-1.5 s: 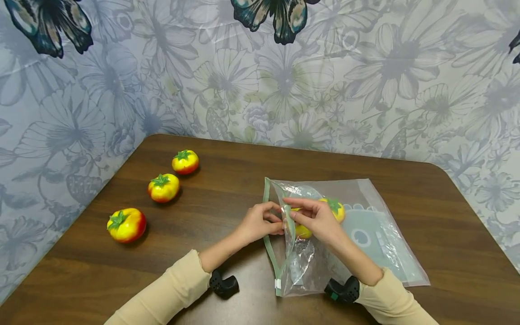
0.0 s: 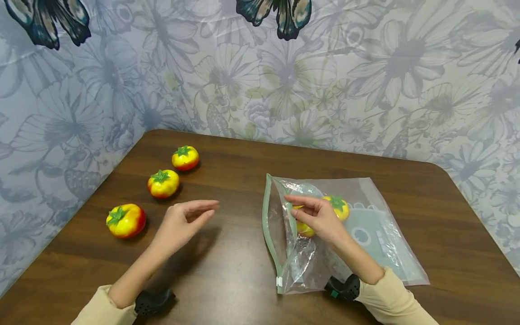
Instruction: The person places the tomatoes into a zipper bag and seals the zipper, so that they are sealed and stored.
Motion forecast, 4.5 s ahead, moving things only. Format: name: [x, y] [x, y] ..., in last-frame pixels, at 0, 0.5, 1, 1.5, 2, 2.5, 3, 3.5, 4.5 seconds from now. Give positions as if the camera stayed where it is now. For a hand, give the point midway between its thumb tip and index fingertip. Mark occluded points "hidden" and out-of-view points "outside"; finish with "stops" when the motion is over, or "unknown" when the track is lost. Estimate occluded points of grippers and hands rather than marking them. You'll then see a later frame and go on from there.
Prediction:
yellow-red tomato: [126, 221] [126, 221] [126, 221] [126, 221] [131, 222] [140, 223] [150, 223] [162, 226] [210, 231]
left hand: [213, 209] [128, 187] [100, 206] [108, 212] [118, 215] [130, 215] [141, 217] [155, 219] [205, 222]

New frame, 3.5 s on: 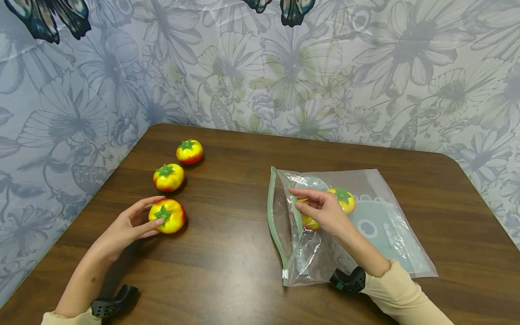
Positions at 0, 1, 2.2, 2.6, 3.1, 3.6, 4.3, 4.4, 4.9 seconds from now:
yellow-red tomato: [342, 201] [342, 201] [342, 201] [342, 201] [342, 201] [342, 201] [349, 206] [350, 206] [355, 204]
yellow-red tomato: [310, 216] [310, 216] [310, 216] [310, 216] [310, 216] [310, 216] [316, 222] [316, 221] [324, 220]
yellow-red tomato: [167, 217] [215, 221] [273, 222] [276, 221] [277, 221] [280, 219] [285, 216] [286, 216] [294, 212]
left hand: [161, 210] [210, 213] [271, 213] [274, 213] [269, 212] [268, 217] [274, 216] [275, 215] [285, 213]

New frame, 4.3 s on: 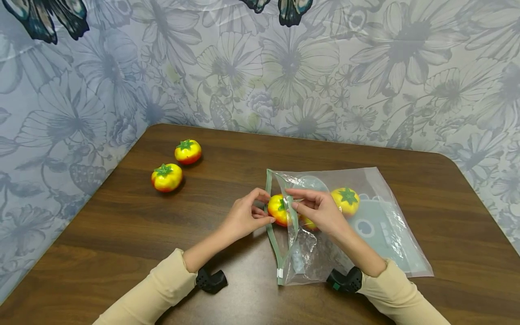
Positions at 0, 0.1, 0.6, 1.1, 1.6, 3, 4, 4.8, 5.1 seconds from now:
yellow-red tomato: [345, 201] [346, 201] [351, 199] [356, 197] stops
yellow-red tomato: [313, 217] [314, 217] [322, 215] [338, 210] [342, 213] [345, 219] stops
yellow-red tomato: [283, 210] [284, 210] [291, 206] [299, 206] [305, 207] [307, 211] stops
left hand: [272, 211] [272, 210] [283, 208] [287, 204] [290, 203] [242, 196] [162, 159] [160, 171] [162, 172]

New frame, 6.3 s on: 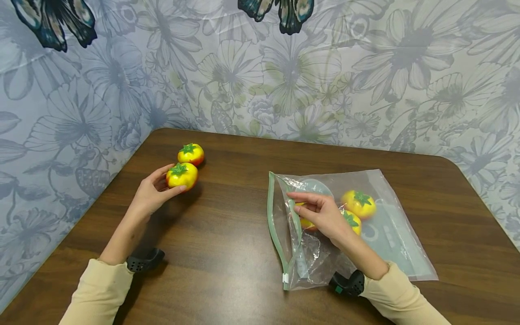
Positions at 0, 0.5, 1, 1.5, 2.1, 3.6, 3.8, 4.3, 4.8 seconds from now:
yellow-red tomato: [309, 216] [309, 216] [309, 216] [309, 216] [309, 216] [308, 218] [308, 216] [322, 208] [325, 204]
yellow-red tomato: [182, 177] [209, 179] [238, 189] [255, 201] [265, 213] [276, 224] [278, 224] [293, 225] [307, 230]
left hand: [176, 175] [204, 179] [233, 189] [252, 202] [261, 214] [263, 224] [265, 224] [282, 223] [289, 228]

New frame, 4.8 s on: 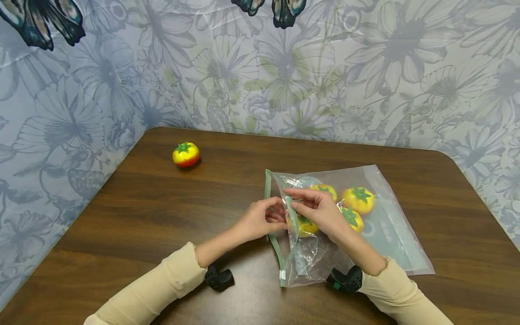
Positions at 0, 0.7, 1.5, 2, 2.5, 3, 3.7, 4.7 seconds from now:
yellow-red tomato: [186, 154] [186, 154] [186, 154] [186, 154] [186, 154] [186, 154] [186, 159] [219, 165]
left hand: [287, 221] [293, 221] [278, 209] [227, 168] [188, 144] [180, 147] [180, 156] [214, 164]

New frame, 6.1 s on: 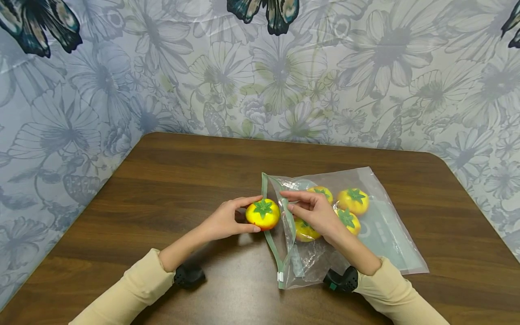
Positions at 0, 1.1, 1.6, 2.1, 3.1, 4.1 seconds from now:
yellow-red tomato: [346, 223] [346, 223] [351, 228] [355, 230] [360, 233] [360, 233]
yellow-red tomato: [306, 227] [306, 227] [310, 233] [318, 238] [329, 247] [329, 247]
yellow-red tomato: [263, 215] [270, 222] [275, 223] [284, 225] [297, 227] [298, 226]
left hand: [261, 214] [258, 220] [264, 222] [270, 224] [281, 227] [266, 173]

